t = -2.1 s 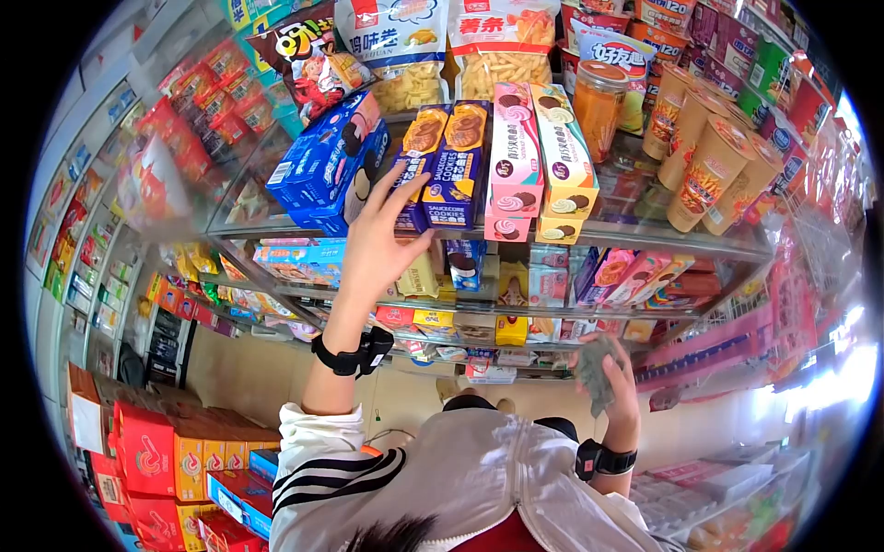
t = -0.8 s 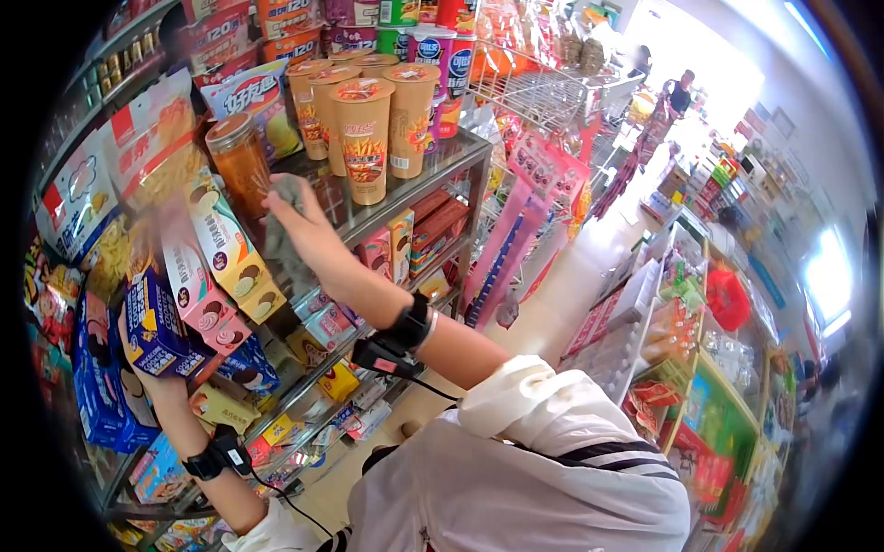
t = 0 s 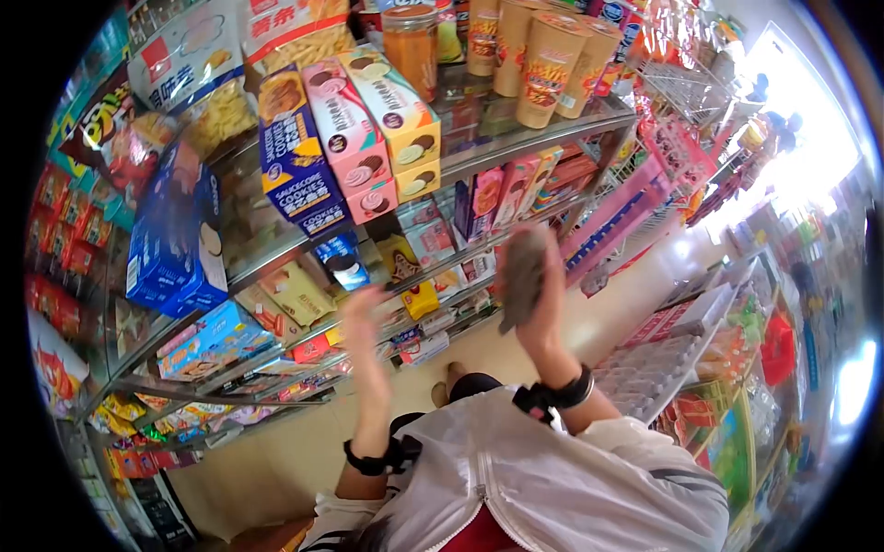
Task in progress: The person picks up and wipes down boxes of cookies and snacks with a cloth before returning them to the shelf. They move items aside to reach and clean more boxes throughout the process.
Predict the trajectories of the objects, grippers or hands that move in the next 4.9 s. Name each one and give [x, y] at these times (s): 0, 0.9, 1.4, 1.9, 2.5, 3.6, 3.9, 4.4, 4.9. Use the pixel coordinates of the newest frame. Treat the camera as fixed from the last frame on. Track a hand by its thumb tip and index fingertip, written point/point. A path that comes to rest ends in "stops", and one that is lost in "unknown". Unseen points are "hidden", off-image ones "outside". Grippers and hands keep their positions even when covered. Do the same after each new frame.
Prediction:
gray cloth: [522, 276] [218, 175] [229, 205] stops
purple and pink cookie box: [479, 201] [479, 201] [479, 201] [429, 213] [467, 321] [469, 342] [498, 383] [356, 199] [231, 157]
left hand: [346, 334]/[342, 297] [223, 184]/[190, 150] [478, 204]/[450, 183] [444, 217]/[414, 205] [479, 379]/[483, 377] [462, 426]/[487, 352] [454, 389]/[429, 346] [339, 401]/[278, 436] [256, 221]/[223, 169]
right hand: [550, 247]/[517, 226] [508, 327]/[487, 331] [527, 310]/[512, 309] [540, 321]/[524, 320] [521, 362]/[489, 300] [555, 356]/[523, 267] [600, 404]/[539, 289] [566, 353]/[553, 170] [285, 172]/[267, 118]

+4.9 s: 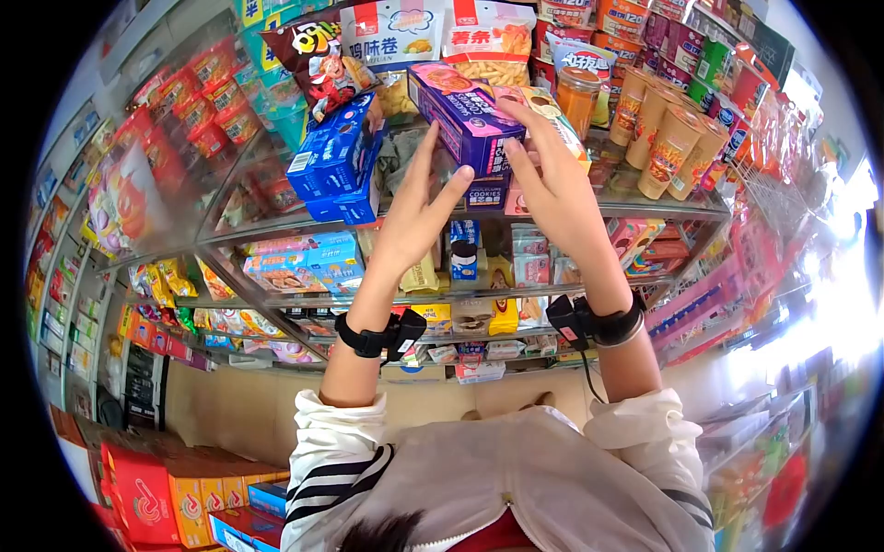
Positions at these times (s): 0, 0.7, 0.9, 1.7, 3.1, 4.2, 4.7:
purple and pink cookie box: [466, 117] [473, 112] [470, 107] [491, 108] [484, 106] stops
pink cookie box: [633, 241] [633, 241] [633, 241] [633, 241] [633, 241] [619, 242] [628, 259]
left hand: [463, 165]/[438, 125] [445, 131]/[433, 99] [456, 144]/[446, 116] [480, 150]/[461, 114] [458, 217]/[454, 190] [459, 331]/[462, 325] [469, 335]/[473, 331]
right hand: [510, 142]/[506, 107] [494, 165]/[487, 101] [495, 167]/[466, 115] [509, 156]/[520, 126] [619, 244]/[621, 230] [615, 245]/[643, 225] [613, 258]/[643, 255]

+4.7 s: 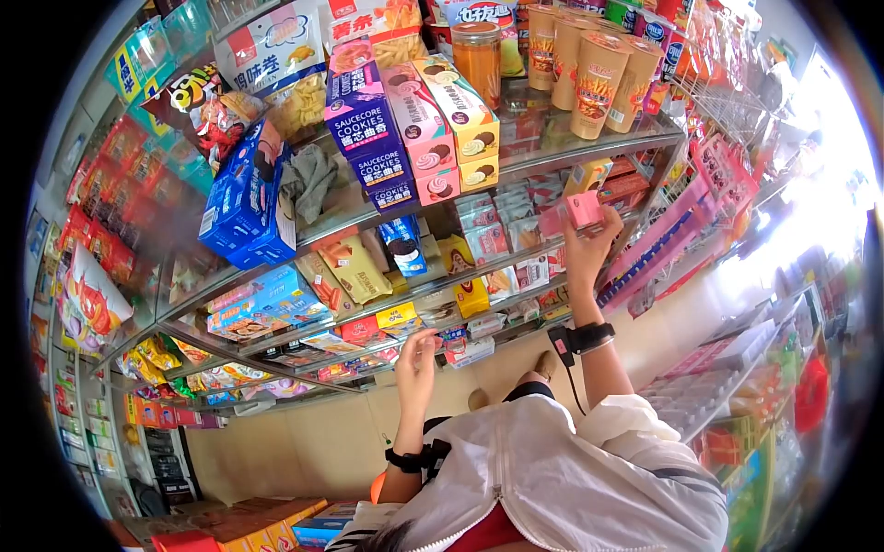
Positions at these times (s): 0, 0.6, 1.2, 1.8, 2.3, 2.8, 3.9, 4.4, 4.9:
pink cookie box: [577, 213] [631, 68] [458, 88] [576, 263] [480, 284] [506, 393] [416, 88] stops
left hand: [429, 336]/[433, 330] [435, 340]/[440, 334] [421, 351]/[426, 344] [446, 348]/[459, 323] [489, 337]/[418, 258] [481, 389]/[497, 328] [403, 337]/[422, 323] [416, 336]/[435, 323] [400, 351]/[416, 343]
right hand: [562, 214]/[595, 203] [710, 179]/[733, 147] [470, 129]/[497, 83] [680, 156]/[661, 128] [551, 169]/[508, 161] [543, 422]/[492, 347] [440, 146]/[429, 79] [427, 139]/[436, 68] [591, 183]/[624, 171]

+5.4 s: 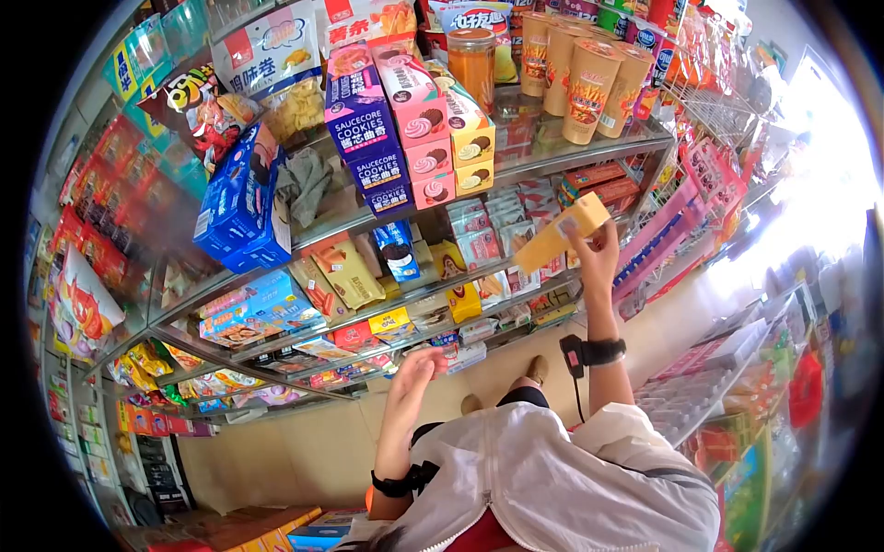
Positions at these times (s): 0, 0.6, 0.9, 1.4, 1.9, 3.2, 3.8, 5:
purple and pink cookie box: [356, 105] [356, 105] [356, 105] [356, 105] [356, 105] [359, 99] [377, 148] [520, 257]
pink cookie box: [412, 97] [412, 97] [412, 97] [412, 97] [412, 97] [410, 87] [465, 129] [560, 259]
yellow cookie box: [562, 232] [505, 335] [481, 333] [550, 335] [505, 77] [444, 65] [518, 100] [595, 243]
left hand: [431, 358]/[442, 348] [500, 344]/[482, 293] [483, 360]/[463, 291] [462, 345]/[480, 312] [419, 318]/[446, 313] [387, 136]/[344, 102] [408, 180]/[342, 152] [537, 279]/[514, 251]
right hand: [572, 223]/[586, 213] [516, 293]/[481, 295] [532, 347]/[526, 278] [589, 365]/[591, 272] [555, 136]/[585, 79] [446, 127]/[464, 77] [479, 167]/[500, 125] [564, 279]/[582, 254]

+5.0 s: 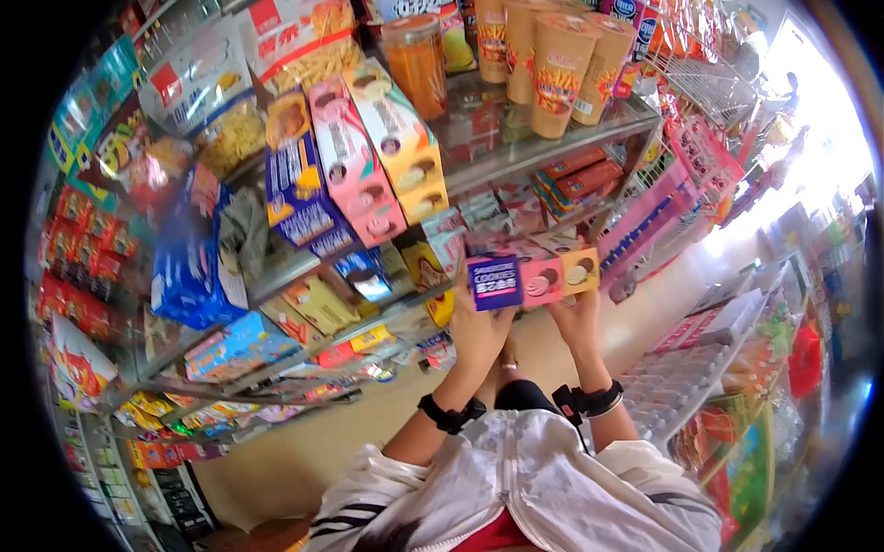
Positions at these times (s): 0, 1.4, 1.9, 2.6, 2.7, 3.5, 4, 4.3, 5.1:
blue and orange cookie box: [296, 166] [296, 166] [296, 166] [296, 166] [296, 166] [302, 204] [244, 374] [276, 520] [452, 255]
purple and pink cookie box: [492, 276] [441, 166] [433, 167] [427, 149] stops
pink cookie box: [537, 272] [469, 161] [457, 159] [455, 144] stops
yellow cookie box: [575, 264] [496, 154] [483, 151] [484, 134] stops
pink cookie box: [347, 148] [347, 148] [347, 148] [347, 148] [347, 148] [365, 170] [327, 327] [305, 494] [495, 241]
yellow cookie box: [395, 127] [395, 127] [395, 127] [395, 127] [395, 127] [419, 120] [401, 286] [325, 470] [534, 212]
left hand: [513, 296]/[485, 268] [476, 198]/[437, 195] [462, 199]/[431, 207] [447, 249]/[432, 244] [409, 274]/[410, 269] [378, 254]/[304, 233] [363, 389]/[319, 380] [315, 480]/[263, 494] [478, 269]/[451, 254]
right hand: [543, 291]/[562, 261] [478, 201]/[497, 169] [470, 190]/[489, 161] [508, 225]/[502, 203] [517, 235]/[502, 223] [409, 219]/[431, 104] [376, 337]/[414, 218] [348, 467]/[311, 389] [512, 253]/[526, 210]

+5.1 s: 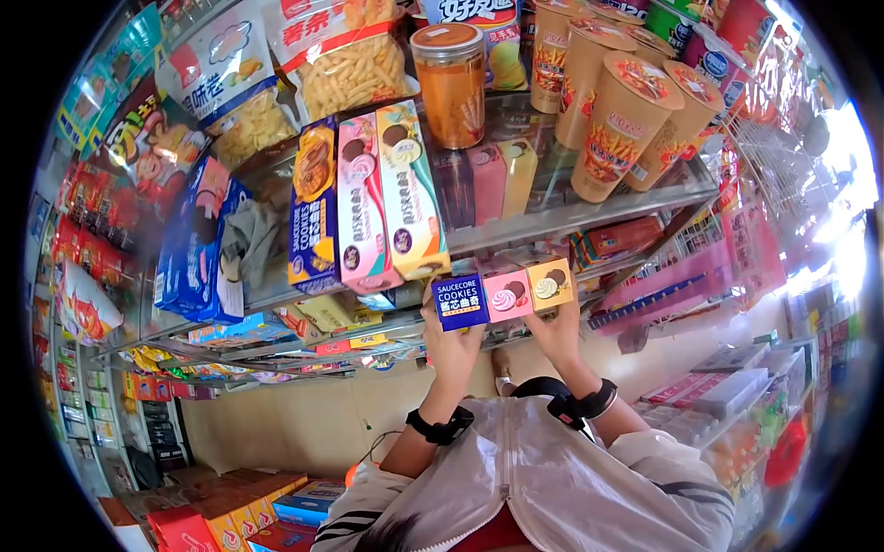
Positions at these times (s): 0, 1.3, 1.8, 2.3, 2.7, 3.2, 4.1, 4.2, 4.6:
blue and orange cookie box: [457, 297] [454, 206] [447, 217] [446, 210] [478, 203] [477, 201] [486, 203] [498, 202] [498, 202]
pink cookie box: [506, 290] [493, 206] [487, 212] [487, 208] [515, 200] [513, 198] [522, 197] [535, 197] [535, 197]
yellow cookie box: [550, 280] [529, 194] [525, 198] [525, 198] [548, 188] [542, 190] [554, 188] [567, 192] [567, 192]
left hand: [481, 314]/[457, 294] [479, 255]/[477, 239] [427, 250]/[427, 251] [439, 217]/[446, 218] [456, 223]/[463, 223] [455, 225]/[464, 223] [462, 228]/[473, 227] [451, 243]/[459, 235] [320, 361]/[323, 333]
right hand: [519, 307]/[546, 265] [517, 237]/[539, 201] [534, 222]/[541, 208] [535, 177]/[529, 179] [561, 194]/[547, 195] [560, 200]/[547, 200] [566, 200]/[545, 202] [572, 221]/[559, 218] [563, 279]/[554, 273]

